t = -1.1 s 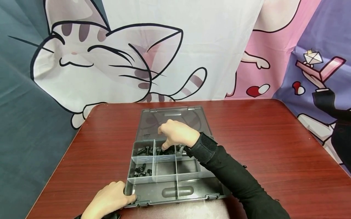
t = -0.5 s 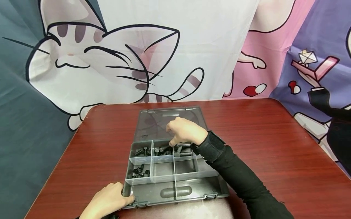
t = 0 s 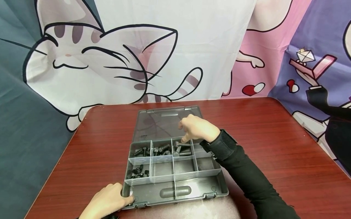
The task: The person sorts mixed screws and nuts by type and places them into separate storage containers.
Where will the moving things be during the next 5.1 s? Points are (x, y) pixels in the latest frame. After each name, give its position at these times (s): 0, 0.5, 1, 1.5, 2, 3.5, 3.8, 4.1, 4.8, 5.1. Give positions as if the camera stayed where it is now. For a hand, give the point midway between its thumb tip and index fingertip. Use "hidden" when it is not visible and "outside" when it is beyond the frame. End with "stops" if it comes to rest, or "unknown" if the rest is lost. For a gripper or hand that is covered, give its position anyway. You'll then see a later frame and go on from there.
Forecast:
bunch of small black screws: hidden hidden (237, 164) (237, 164) (237, 164) hidden hidden (233, 149) (216, 138) (200, 137)
right hand: (176, 135) (192, 133) (208, 133) (218, 136) (223, 145) (234, 162) (234, 160) (232, 152) (217, 138) (201, 137)

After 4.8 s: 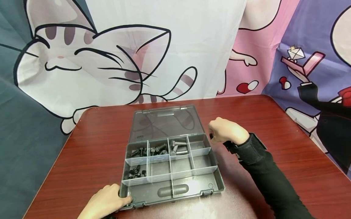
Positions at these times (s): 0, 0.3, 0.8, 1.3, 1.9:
bunch of small black screws: (211, 136) (195, 135) (174, 139) (159, 144) (138, 157)
right hand: (213, 136) (197, 136) (175, 137) (159, 143) (139, 160)

